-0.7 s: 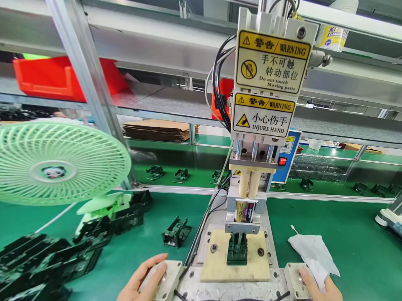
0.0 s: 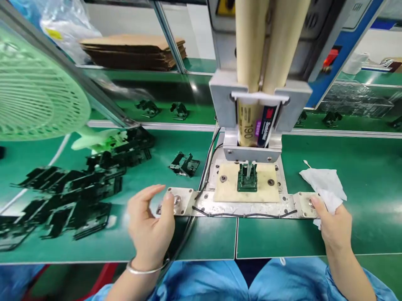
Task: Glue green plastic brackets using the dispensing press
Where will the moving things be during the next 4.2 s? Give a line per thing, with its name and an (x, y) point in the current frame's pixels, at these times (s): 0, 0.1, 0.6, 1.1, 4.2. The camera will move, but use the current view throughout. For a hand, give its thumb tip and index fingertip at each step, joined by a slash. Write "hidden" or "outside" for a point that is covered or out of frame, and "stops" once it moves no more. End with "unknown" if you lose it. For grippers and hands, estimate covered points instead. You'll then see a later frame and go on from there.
green plastic bracket: (247, 178) (247, 178) (247, 180) (244, 236) hidden
green plastic bracket: (185, 165) (185, 165) (185, 165) (185, 165) (197, 161)
crumpled white wipe: (329, 203) (329, 202) (329, 204) (333, 244) (337, 219)
left hand: (174, 196)/(168, 188) (192, 197)/(183, 182) (250, 184)/(244, 169) (246, 259)/(242, 211) (211, 167)/(211, 151)
right hand: (312, 197)/(318, 194) (311, 197)/(318, 194) (311, 197)/(316, 194) (310, 232)/(318, 227) (323, 210)/(324, 214)

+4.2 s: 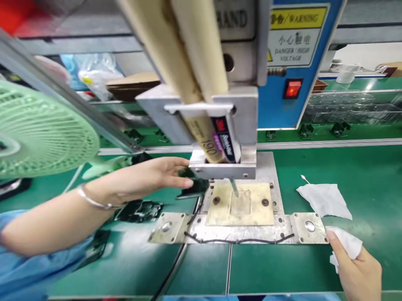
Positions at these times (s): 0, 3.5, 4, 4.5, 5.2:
green plastic bracket: (193, 183) (243, 202) stops
crumpled white wipe: (345, 244) hidden hidden (333, 228) (333, 229)
left hand: (199, 193)/(203, 175) (181, 206)/(184, 207) (181, 206)/(183, 207) (181, 205)/(184, 206) (181, 202)/(180, 201)

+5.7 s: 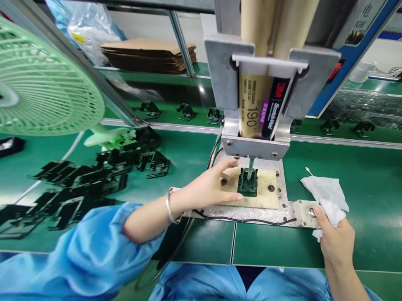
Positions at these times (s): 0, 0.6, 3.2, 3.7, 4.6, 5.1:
green plastic bracket: (247, 182) (239, 213) hidden hidden hidden hidden
green plastic bracket: hidden hidden hidden (194, 145) (249, 183) (249, 182)
crumpled white wipe: (331, 215) (331, 215) hidden (334, 225) stops
left hand: (241, 196)/(238, 166) (249, 203)/(233, 210) unknown

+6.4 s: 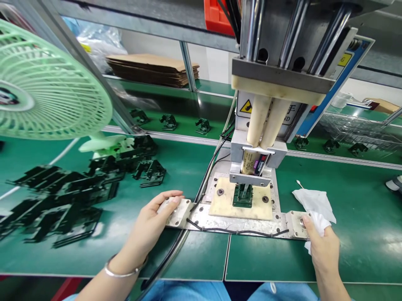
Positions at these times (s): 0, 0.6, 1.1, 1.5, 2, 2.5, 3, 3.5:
left hand: (182, 197)/(181, 195) (182, 197)/(181, 195) (182, 196)/(181, 195) (182, 197)/(181, 195) (181, 198)/(181, 194) (182, 197)/(181, 194) (183, 198)/(180, 195) (225, 205)/(217, 175)

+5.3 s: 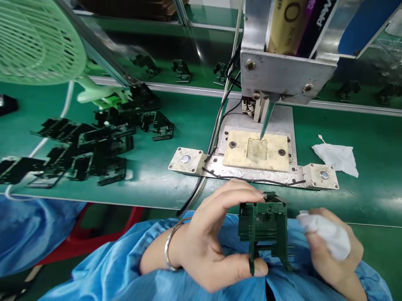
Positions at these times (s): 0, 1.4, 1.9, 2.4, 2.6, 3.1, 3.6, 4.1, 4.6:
green plastic bracket: hidden hidden hidden (215, 142) (247, 162) (256, 144) stops
crumpled white wipe: (327, 233) hidden hidden (338, 201) (340, 199) (339, 199) (337, 171) stops

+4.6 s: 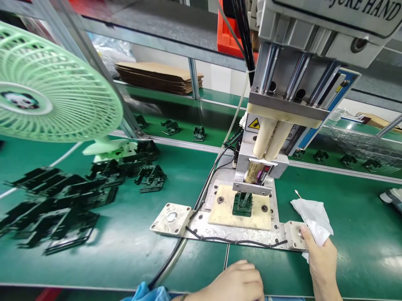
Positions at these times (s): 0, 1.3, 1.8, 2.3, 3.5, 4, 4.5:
green plastic bracket: (242, 204) (242, 204) (242, 204) (242, 204) (242, 204) (242, 203) (236, 254)
crumpled white wipe: (318, 232) (316, 232) (314, 229) (316, 228) (318, 229) (319, 229) (337, 251)
left hand: outside (265, 300)/(264, 300) outside unknown
right hand: (301, 225)/(306, 228) (302, 224)/(305, 228) (306, 223)/(304, 230) (307, 224)/(306, 231) (307, 223)/(307, 229) (307, 223)/(307, 227) (319, 239)/(320, 243)

